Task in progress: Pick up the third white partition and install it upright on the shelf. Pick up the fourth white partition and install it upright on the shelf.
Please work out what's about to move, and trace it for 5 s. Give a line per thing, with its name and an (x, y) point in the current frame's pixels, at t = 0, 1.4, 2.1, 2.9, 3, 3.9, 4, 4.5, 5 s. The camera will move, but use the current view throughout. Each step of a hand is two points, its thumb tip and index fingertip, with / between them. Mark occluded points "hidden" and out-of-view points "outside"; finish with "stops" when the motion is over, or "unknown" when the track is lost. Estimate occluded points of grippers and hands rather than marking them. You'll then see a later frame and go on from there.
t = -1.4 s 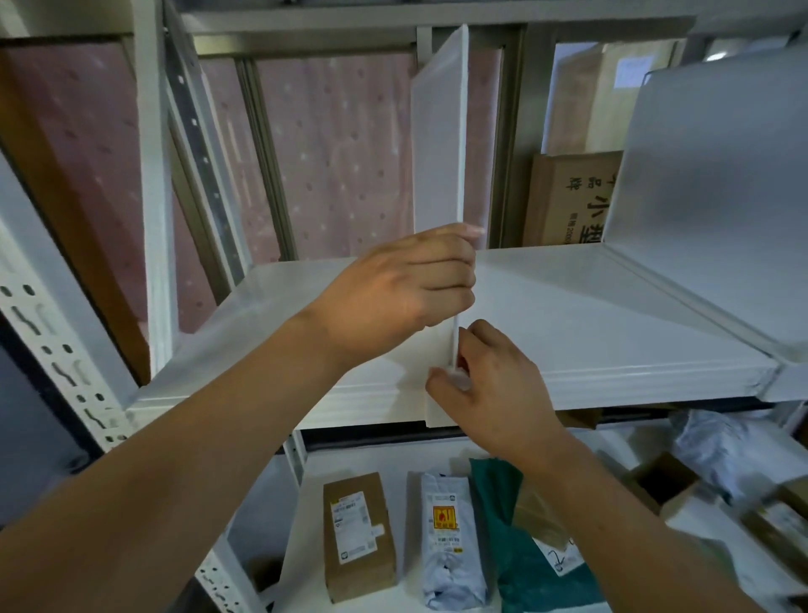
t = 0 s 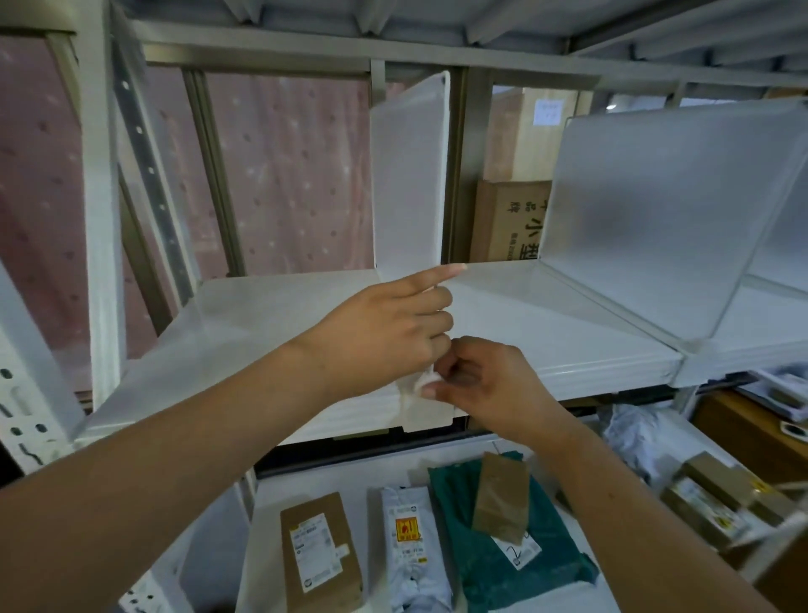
white translucent partition: (412, 212) (323, 224) (323, 224) hidden hidden hidden hidden hidden hidden
white translucent partition: (663, 221) (663, 221) (654, 204) (638, 200) (642, 200) (575, 214) stops
white translucent partition: (785, 243) (785, 243) (785, 243) (785, 243) (785, 243) (785, 243) (785, 243) (785, 243) outside
left hand: (415, 319)/(419, 340) (688, 328)/(725, 317) (718, 294)/(720, 307) (702, 311)/(683, 316) (709, 314)/(686, 317) outside outside outside outside
right hand: (420, 389)/(440, 381) (711, 350)/(716, 351) (694, 346)/(709, 323) (696, 348)/(702, 336) (696, 348)/(696, 331) outside outside outside outside

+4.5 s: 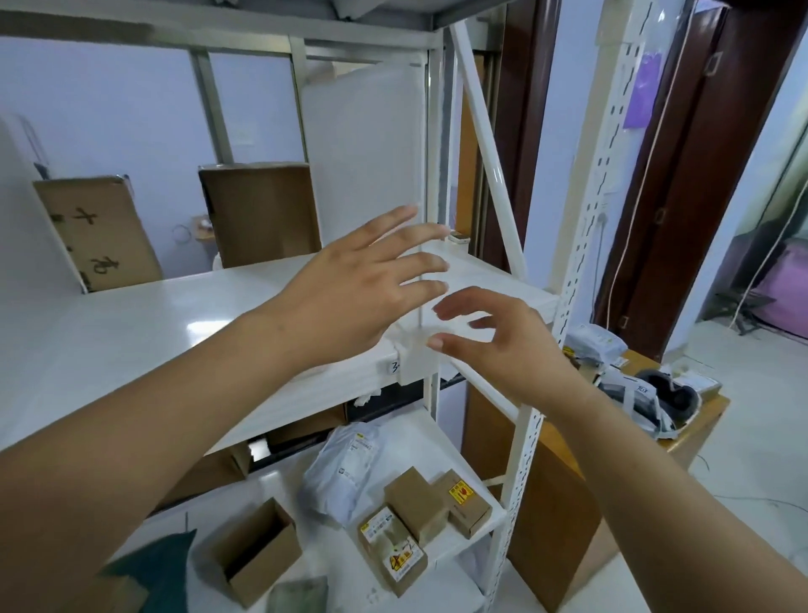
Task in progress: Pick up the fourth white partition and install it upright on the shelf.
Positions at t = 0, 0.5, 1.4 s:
left hand: (395, 297)/(436, 278) (408, 275)/(403, 299) (429, 286)/(411, 297)
right hand: (428, 333)/(434, 308) (402, 342)/(403, 309) (412, 341)/(419, 331)

